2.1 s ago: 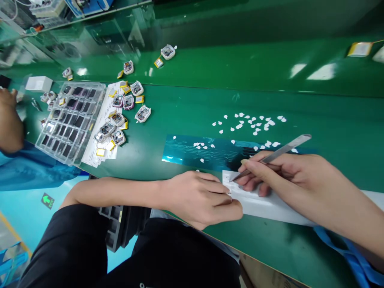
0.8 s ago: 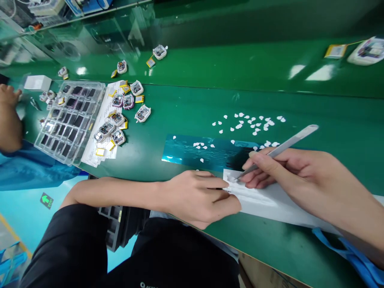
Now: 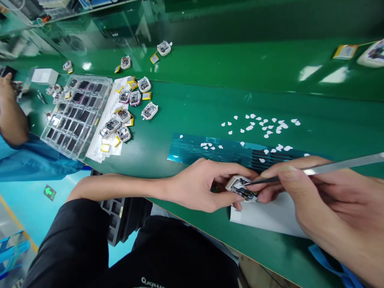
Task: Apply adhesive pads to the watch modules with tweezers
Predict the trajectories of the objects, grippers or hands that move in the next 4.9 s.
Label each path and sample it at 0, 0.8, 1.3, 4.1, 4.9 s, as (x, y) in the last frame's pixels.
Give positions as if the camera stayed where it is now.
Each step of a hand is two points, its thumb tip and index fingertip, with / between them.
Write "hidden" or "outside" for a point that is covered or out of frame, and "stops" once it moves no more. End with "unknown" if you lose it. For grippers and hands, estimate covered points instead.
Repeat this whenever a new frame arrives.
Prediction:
metal tweezers: (315, 170) (313, 168) (318, 165) hidden (262, 231)
white watch module with battery: (242, 189) (241, 190) (248, 202) (230, 136) (229, 149)
left hand: (241, 199)/(260, 186) (240, 197)/(259, 188) (247, 203)/(258, 200) (248, 142)/(223, 135) (230, 154)/(219, 148)
right hand: (274, 166)/(260, 180) (271, 166)/(258, 185) (274, 169)/(267, 172) unknown

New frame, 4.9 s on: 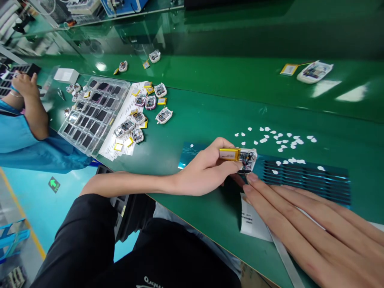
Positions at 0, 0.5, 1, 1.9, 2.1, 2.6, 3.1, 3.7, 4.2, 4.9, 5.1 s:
metal tweezers: (277, 244) (275, 242) (291, 234) (320, 275) (331, 286) (308, 260) (297, 264) (304, 244) (375, 231) (341, 217) (355, 205)
white watch module with battery: (246, 160) (251, 164) (254, 163) (174, 68) (171, 33) stops
white watch module with battery: (155, 56) (155, 56) (155, 56) (155, 56) (154, 56) (153, 57) (216, 94) (195, 115) (195, 115) (194, 115) (234, 130)
left hand: (245, 165)/(233, 158) (254, 172)/(237, 161) (264, 174)/(245, 159) (174, 76)/(176, 69) (158, 62)/(151, 53) (165, 71)/(159, 67) (219, 94)/(217, 93) (220, 90)/(220, 83) (236, 227)/(240, 213) (198, 121)/(194, 114) (244, 124)/(236, 123)
right hand: (284, 225)/(251, 194) (276, 230)/(246, 201) (276, 220)/(257, 200) (261, 201)/(277, 215) (268, 204)/(300, 232) (272, 206)/(258, 197) (262, 209)/(253, 200) (279, 194)/(269, 187) (335, 178)/(381, 162) (306, 179)/(328, 161) (326, 183)/(324, 157)

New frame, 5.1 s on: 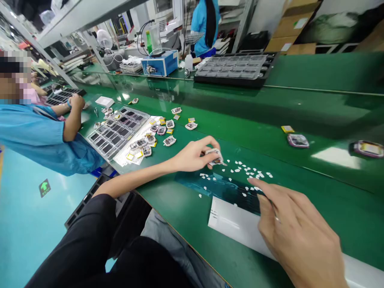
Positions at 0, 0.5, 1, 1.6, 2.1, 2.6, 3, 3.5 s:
metal tweezers: (270, 205) (252, 214) (247, 228) (260, 226) (243, 228) (244, 228) (245, 228) (243, 223)
white watch module with battery: (214, 156) (234, 189) (226, 194) (232, 193) (224, 189) (220, 191) (220, 192) (221, 186)
left hand: (222, 155)/(218, 153) (238, 182)/(250, 184) (195, 133)/(192, 131) (238, 195)/(253, 194) (227, 190)/(242, 191) (229, 196)/(235, 198) (233, 198)/(236, 199) (226, 191)/(230, 185)
right hand: (262, 195)/(252, 174) (254, 195)/(249, 194) (242, 198)/(239, 198) (246, 196)/(244, 191) (238, 202)/(232, 182) unknown

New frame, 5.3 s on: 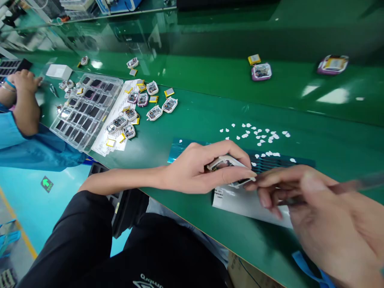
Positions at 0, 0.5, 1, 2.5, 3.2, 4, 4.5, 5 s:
metal tweezers: hidden (266, 179) (263, 175) (311, 170) (307, 170) (309, 171) (310, 174) (340, 163)
white watch module with battery: (231, 170) (212, 178) (212, 181) (228, 171) (241, 180) (240, 181) (239, 181) (252, 177)
small white adhesive label: hidden hidden (220, 190) (244, 177) (240, 176) (238, 176) (237, 176) hidden
left hand: (255, 179)/(247, 168) (221, 191)/(217, 185) (216, 193)/(215, 185) (242, 188)/(239, 174) (251, 195)/(251, 176) (253, 197)/(249, 177) (250, 197)/(250, 178) (239, 177)/(247, 172)

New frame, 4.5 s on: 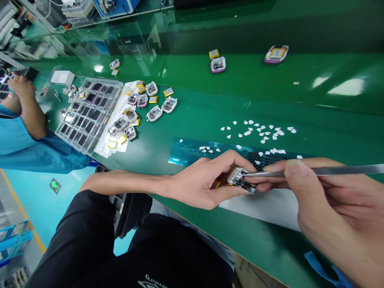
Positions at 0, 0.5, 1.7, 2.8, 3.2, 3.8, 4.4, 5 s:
metal tweezers: (315, 171) (349, 159) (305, 176) (301, 228) (273, 218) (269, 218) (280, 209) (290, 213)
white watch module with battery: (241, 180) (254, 175) (245, 192) (230, 137) (222, 141) (222, 146) (224, 145) (223, 138)
left hand: (253, 196)/(252, 176) (241, 176)/(249, 171) (233, 186)/(231, 185) (236, 140)/(221, 141) (249, 145)/(212, 144) (246, 150)/(215, 148) (248, 153)/(224, 139) (247, 154)/(222, 135)
right hand: (281, 162)/(260, 176) (311, 157)/(293, 162) (269, 178)/(250, 173) (276, 190)/(262, 173) (274, 186)/(251, 169) (271, 199)/(239, 174) (254, 180)/(247, 172) (255, 174)/(250, 167)

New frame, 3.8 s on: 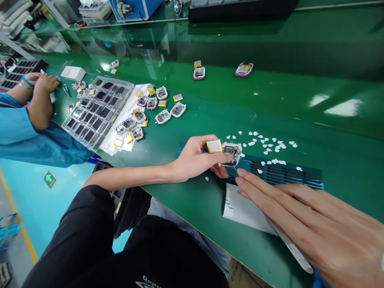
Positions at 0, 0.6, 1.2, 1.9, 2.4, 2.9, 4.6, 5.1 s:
metal tweezers: (273, 224) (284, 216) (294, 221) (275, 225) (275, 228) (310, 205) hidden (280, 202)
white watch module with battery: (231, 154) (233, 152) (232, 146) (208, 86) stops
purple watch module with battery: (199, 73) (199, 73) (199, 73) (187, 69) (184, 77) (296, 174) (249, 184) (253, 194)
left hand: (254, 159)/(222, 155) (256, 162)/(231, 147) (255, 163)/(230, 143) (194, 77)/(194, 69) (183, 80)/(181, 75) (280, 149)/(256, 137) (247, 171)/(260, 172) (253, 182)/(254, 182)
right hand: (274, 207)/(248, 181) (258, 188)/(258, 179) (259, 182)/(262, 175) (254, 195)/(244, 190) (257, 201)/(241, 191) (298, 193)/(274, 195) unknown

